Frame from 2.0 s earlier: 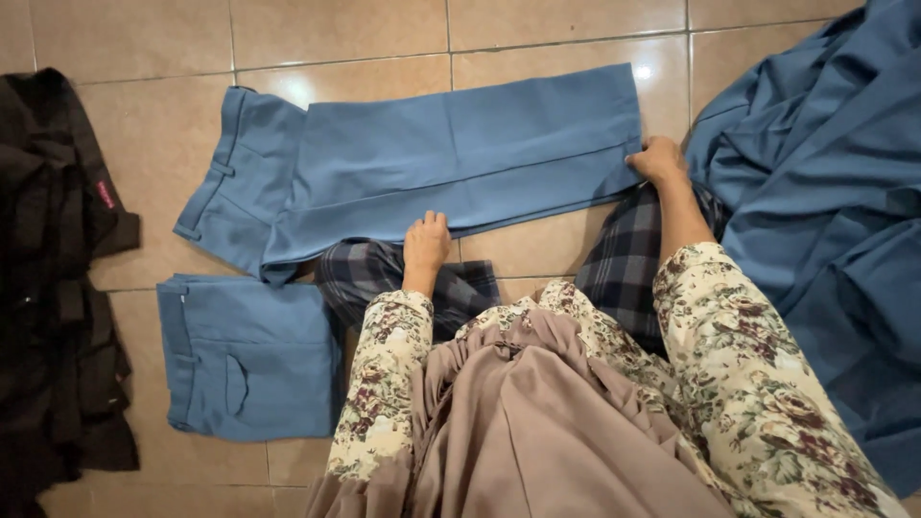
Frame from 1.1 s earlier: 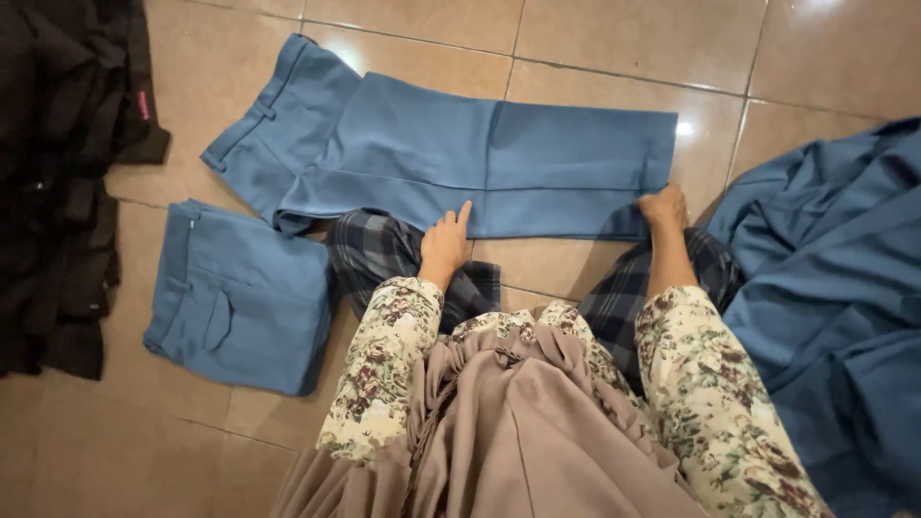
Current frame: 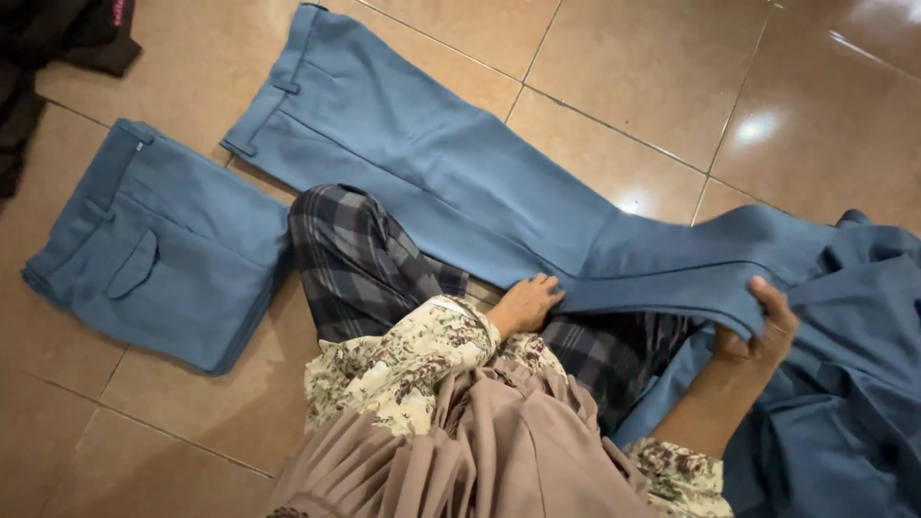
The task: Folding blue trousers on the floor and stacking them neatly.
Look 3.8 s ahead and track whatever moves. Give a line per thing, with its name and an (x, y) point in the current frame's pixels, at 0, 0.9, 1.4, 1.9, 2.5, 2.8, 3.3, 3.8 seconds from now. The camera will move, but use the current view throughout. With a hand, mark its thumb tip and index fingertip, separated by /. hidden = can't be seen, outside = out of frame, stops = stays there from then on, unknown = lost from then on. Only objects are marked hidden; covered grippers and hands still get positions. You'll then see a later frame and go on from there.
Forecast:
blue trousers: (504, 201) (444, 164) (450, 166) (536, 191) (554, 201) (540, 203) (522, 206) (523, 199)
left hand: (547, 304)/(561, 291) (475, 231)/(480, 227) (444, 202)/(442, 180) (512, 236)/(526, 212) (513, 195)/(512, 192) (448, 170)/(447, 176) (425, 181)/(417, 180) (449, 195)/(423, 190)
right hand: (758, 288)/(759, 278) (590, 243)/(604, 229) (582, 252)/(602, 251) (686, 237)/(707, 220) (597, 180)/(645, 147) (490, 178)/(528, 147) (553, 243)/(570, 222) (560, 236)/(590, 219)

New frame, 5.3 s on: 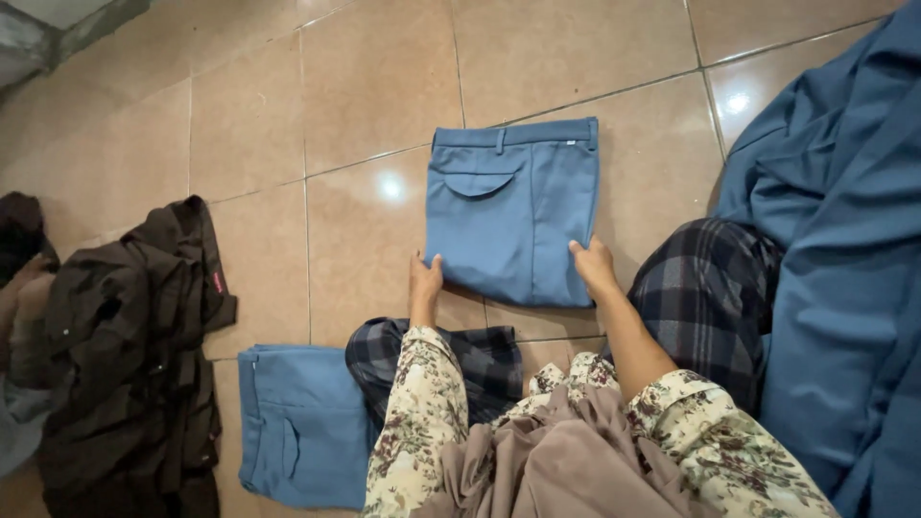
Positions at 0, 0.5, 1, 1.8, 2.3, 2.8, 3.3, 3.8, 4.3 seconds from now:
blue trousers: (512, 213) (500, 226) (378, 291) outside (203, 509) (255, 437) stops
left hand: (440, 256)/(418, 250) (463, 253)/(450, 258) (353, 281)/(355, 288) outside outside (267, 385)/(234, 400) (368, 266)/(340, 259) (557, 211)/(537, 187) (797, 276)/(802, 238)
right hand: (569, 242)/(583, 236) (567, 252)/(588, 238) (462, 253)/(464, 241) (291, 398)/(255, 388) (298, 402)/(267, 396) (308, 348)/(289, 325) (406, 262)/(405, 233) (615, 217)/(631, 188) outside

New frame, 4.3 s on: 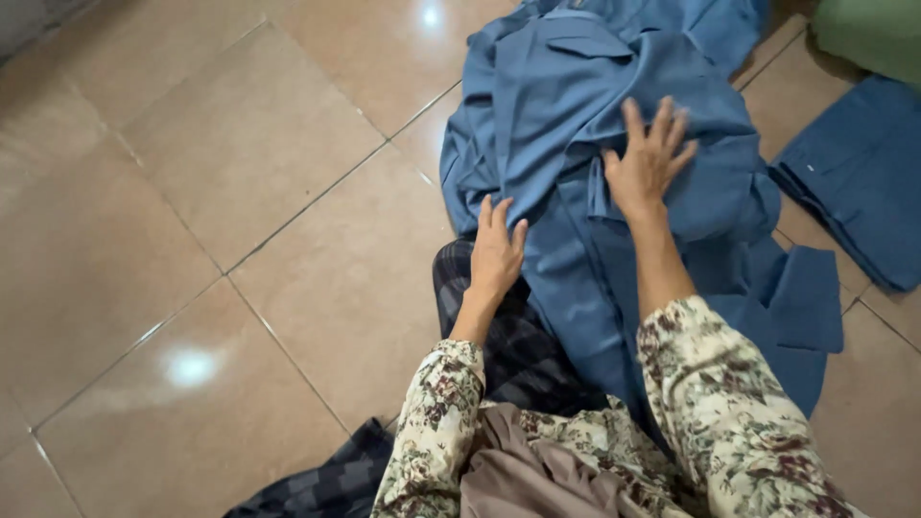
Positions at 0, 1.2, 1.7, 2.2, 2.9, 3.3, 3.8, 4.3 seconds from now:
blue trousers: (597, 201) (590, 208) (572, 230) (510, 263) (501, 281) (497, 283) (482, 291) (481, 300)
left hand: (524, 224)/(510, 199) (474, 207)/(467, 180) (523, 254)/(496, 197) (303, 337)/(280, 310) (353, 242)/(338, 238) (348, 252)/(343, 246) (287, 263)/(274, 253) (331, 294)/(323, 263)
right hand: (606, 157)/(626, 105) (659, 202)/(722, 166) (541, 179)/(541, 155) (548, 161)/(537, 152) (454, 188)/(441, 177) (438, 206)/(431, 216) (393, 286)/(397, 271) (367, 295)/(382, 290)

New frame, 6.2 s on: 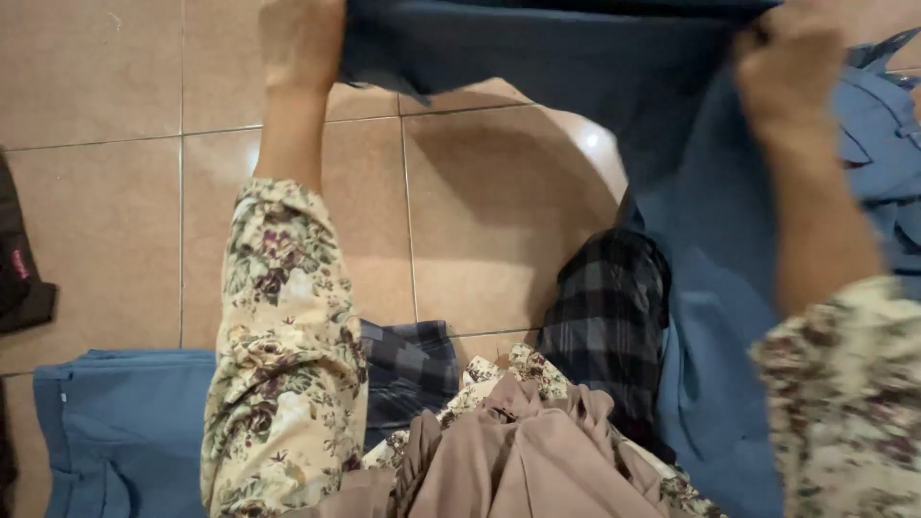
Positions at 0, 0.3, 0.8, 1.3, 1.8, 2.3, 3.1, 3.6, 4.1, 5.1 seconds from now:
blue trousers: (662, 101) (513, 173) (451, 213) (438, 203) (392, 180) (350, 206) (372, 209) (381, 213) (378, 216) (389, 178)
left hand: (346, 22)/(350, 1) (244, 148)/(248, 144) (219, 281)/(204, 266) (397, 194)/(408, 213) (256, 174)/(260, 185) (196, 231)/(210, 233) (233, 236)/(227, 249) (237, 228)/(230, 241) (233, 235)/(230, 245) (241, 226)/(231, 244)
right hand: (753, 35)/(759, 35) (542, 156)/(551, 147) (444, 225)/(450, 224) (426, 229)/(436, 225) (528, 220)/(523, 220) (512, 193)/(513, 200) (522, 186)/(511, 163) (510, 188)/(502, 181) (519, 198)/(528, 190) (584, 155)/(569, 162)

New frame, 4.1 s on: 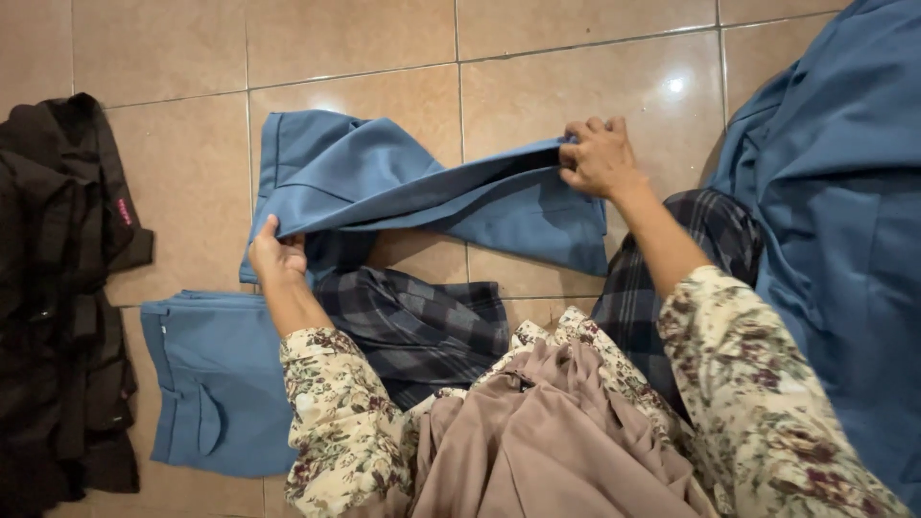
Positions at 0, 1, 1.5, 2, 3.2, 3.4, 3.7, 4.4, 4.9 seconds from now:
blue trousers: (410, 191) (422, 152) (435, 172) (448, 163) (547, 198) (536, 187) (467, 178) (442, 180) (438, 179)
left hand: (267, 211)/(265, 220) (274, 202)/(266, 220) (311, 237)/(289, 259) (445, 195)/(439, 170) (610, 242)/(641, 206) (573, 218)/(587, 189) (450, 202)/(451, 189) (430, 213)/(412, 187) (429, 217)/(413, 191)
right hand: (559, 171)/(570, 162) (636, 124)/(618, 132) (628, 190)/(612, 188) (626, 151)/(654, 136) (806, 164)/(808, 177) (761, 161)/(772, 181) (530, 175)/(544, 138) (640, 138)/(639, 114) (616, 122)/(622, 96)

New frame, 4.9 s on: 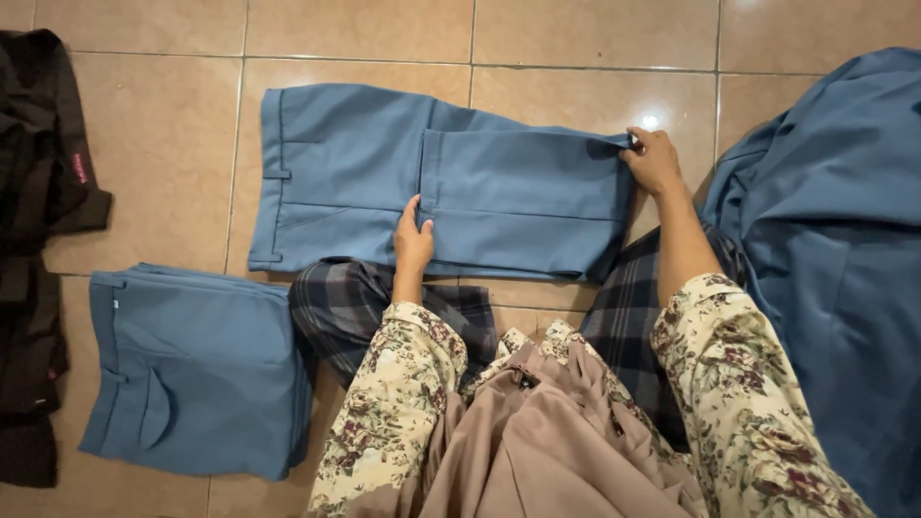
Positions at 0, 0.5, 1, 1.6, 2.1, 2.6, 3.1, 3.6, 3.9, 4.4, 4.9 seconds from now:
blue trousers: (443, 187) (439, 191) (429, 187) (431, 190) (432, 187) (436, 194) (435, 190) (457, 190) (469, 196) (463, 189) (458, 190)
left hand: (430, 224)/(418, 196) (427, 230)/(416, 201) (424, 230)/(412, 201) (433, 225)/(416, 198) (440, 225)/(433, 191) (436, 229)/(427, 198) (488, 185)/(477, 144) (682, 66)/(704, 5) (489, 163)/(494, 123) (476, 217)/(460, 186) (471, 218)/(473, 186)
right hand: (622, 154)/(629, 130) (626, 135)/(626, 139) (606, 103)/(608, 116) (603, 169)/(635, 175) (625, 183)/(634, 180) (623, 199)/(655, 177) (545, 260)/(525, 259) (612, 201)/(630, 174) (616, 202)/(621, 193) (575, 267)/(587, 269) (630, 214)/(661, 201)

